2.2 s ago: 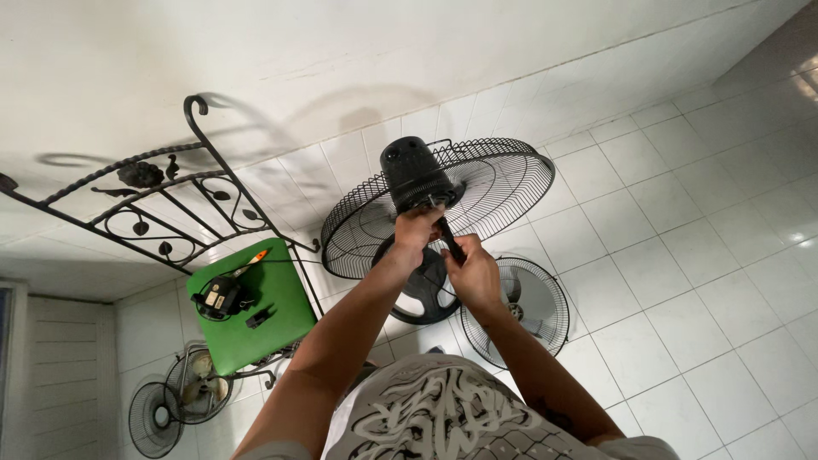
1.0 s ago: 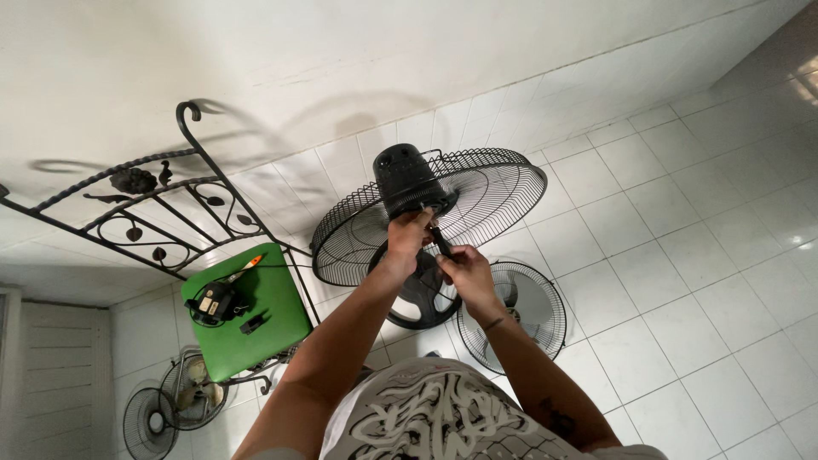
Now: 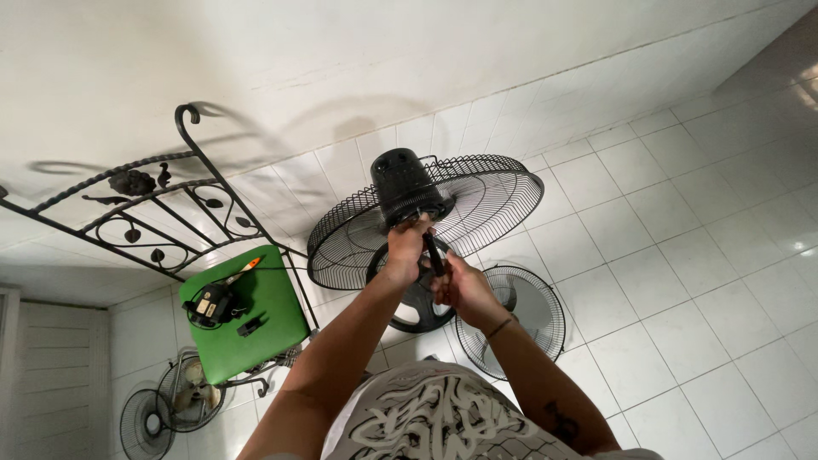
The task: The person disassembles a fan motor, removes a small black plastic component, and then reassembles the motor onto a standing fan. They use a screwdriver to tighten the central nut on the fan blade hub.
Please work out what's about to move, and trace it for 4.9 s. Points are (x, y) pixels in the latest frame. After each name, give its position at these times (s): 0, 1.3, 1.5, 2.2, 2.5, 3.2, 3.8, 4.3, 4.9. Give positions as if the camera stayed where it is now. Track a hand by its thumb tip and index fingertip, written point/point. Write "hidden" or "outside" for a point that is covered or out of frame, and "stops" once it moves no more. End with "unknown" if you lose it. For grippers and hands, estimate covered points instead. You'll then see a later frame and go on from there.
black-handled screwdriver: (433, 253) (433, 252) (431, 252) (434, 248) (434, 245) (437, 249) (427, 258) (403, 265) (404, 266)
left hand: (426, 216)/(431, 221) (422, 216)/(429, 219) (419, 215)/(428, 217) (422, 211)/(425, 212) (420, 208)/(426, 211) (420, 216)/(419, 221) (420, 231)/(417, 229) (395, 241)/(395, 241) (398, 240)/(396, 241)
right hand: (450, 253)/(429, 269) (446, 252)/(430, 267) (439, 255)/(436, 267) (436, 257)/(437, 266) (438, 253)/(440, 265) (434, 261)/(440, 257) (434, 270)/(427, 270) (409, 273)/(401, 277) (412, 272)/(401, 277)

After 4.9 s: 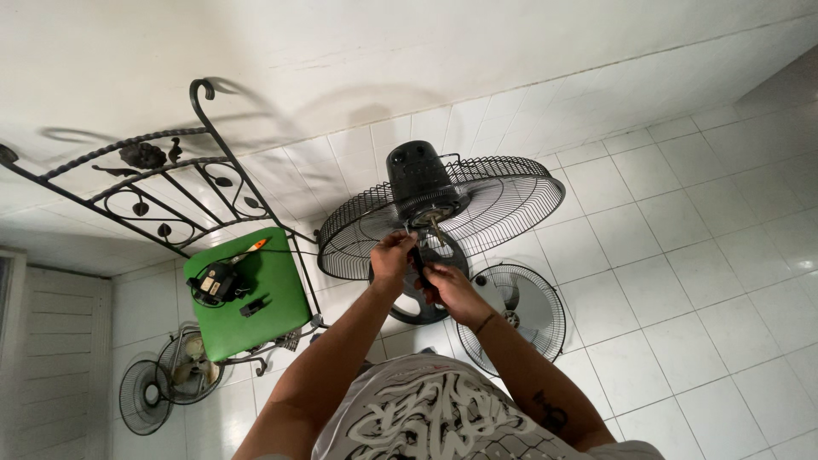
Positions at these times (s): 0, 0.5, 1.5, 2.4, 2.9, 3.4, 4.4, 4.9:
black-handled screwdriver: (418, 262) (418, 264) (418, 262) (420, 251) (430, 242) (438, 253) (434, 250) (441, 255)
left hand: (414, 235)/(411, 235) (415, 235)/(412, 234) (420, 233)/(414, 234) (426, 228)/(425, 230) (431, 224)/(431, 229) stops
right hand: (426, 268)/(414, 272) (429, 267)/(411, 268) (430, 264)/(410, 268) (431, 241)/(419, 255) (424, 236)/(437, 238) (439, 263)/(438, 268) (443, 255)/(443, 257) (437, 259)/(446, 258)

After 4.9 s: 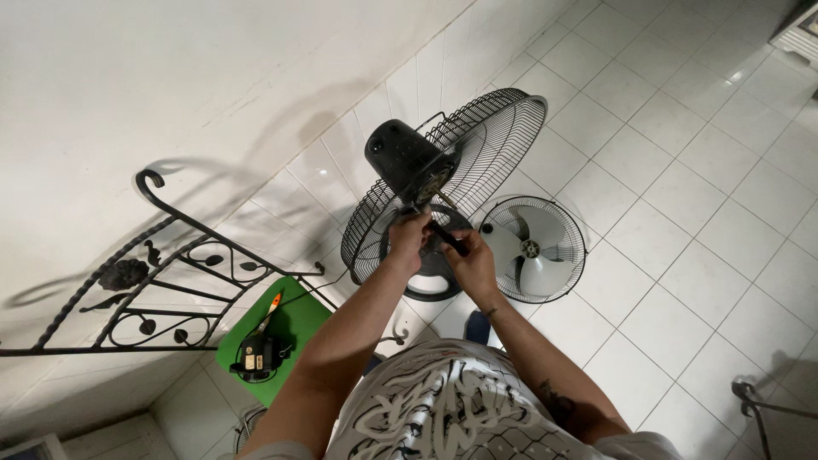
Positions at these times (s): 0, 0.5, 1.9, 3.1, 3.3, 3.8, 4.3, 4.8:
left hand: (428, 210)/(429, 217) (427, 209)/(427, 218) (424, 211)/(430, 214) (441, 216)/(443, 218) stops
right hand: (444, 242)/(452, 237) (446, 242)/(453, 240) (448, 240)/(445, 243) (463, 235)/(450, 243) stops

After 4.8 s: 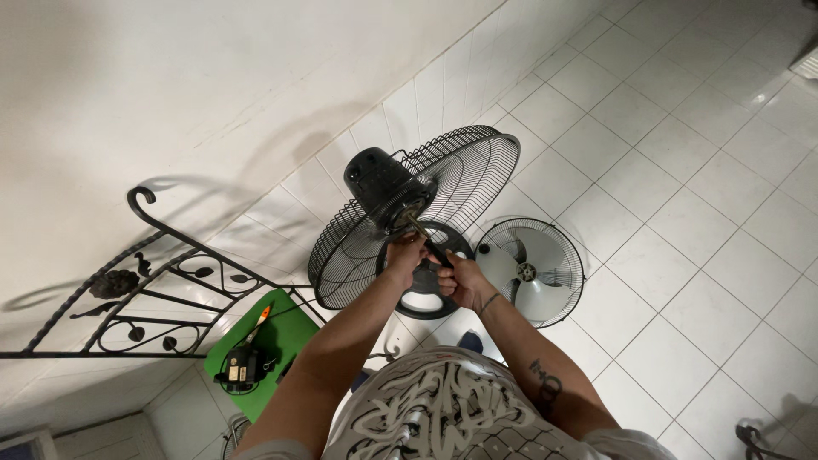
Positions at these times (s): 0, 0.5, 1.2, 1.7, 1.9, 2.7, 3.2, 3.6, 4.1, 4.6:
black-handled screwdriver: (437, 252) (435, 253) (434, 258) (435, 258) (435, 256) (434, 251) (422, 260) (424, 261) (423, 271) (425, 281)
left hand: (425, 235)/(427, 238) (422, 235)/(424, 237) (421, 237)/(420, 238) (422, 237)/(421, 238) (422, 236)/(421, 237) (410, 254)/(408, 254) (410, 254)/(411, 253) (417, 245)/(415, 250) (415, 245)/(412, 248) (419, 257)/(421, 260)
right hand: (450, 250)/(432, 259) (449, 251)/(430, 259) (444, 249)/(429, 267) (445, 249)/(431, 266) (443, 248)/(433, 266) (436, 242)/(433, 254) (420, 258)/(428, 258) (417, 265)/(426, 258) (429, 285)/(428, 287) (432, 277)/(427, 291)

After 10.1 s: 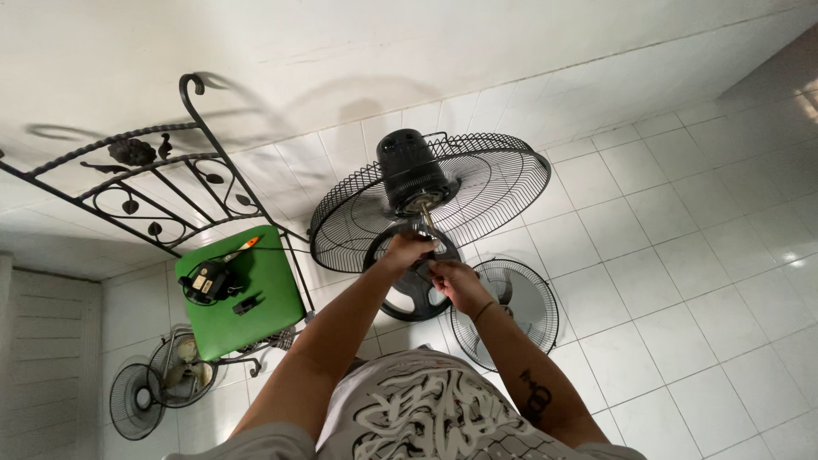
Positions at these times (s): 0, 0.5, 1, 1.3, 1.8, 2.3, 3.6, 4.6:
black-handled screwdriver: (431, 261) (432, 253) (430, 253) (426, 258) (427, 255) (429, 252) (436, 271) (462, 229)
left hand: (437, 241)/(435, 241) (437, 238)/(431, 240) (433, 235)/(435, 237) (434, 243)/(433, 245) (437, 240)/(432, 237) (428, 231)/(430, 233) (412, 224)/(414, 235) (450, 229)/(450, 235)
right hand: (433, 261)/(431, 266) (429, 259)/(435, 264) (433, 258)/(432, 266) (429, 259)/(425, 265) (428, 262)/(428, 265) (436, 254)/(431, 261) (449, 280)/(442, 284) (469, 237)/(463, 231)

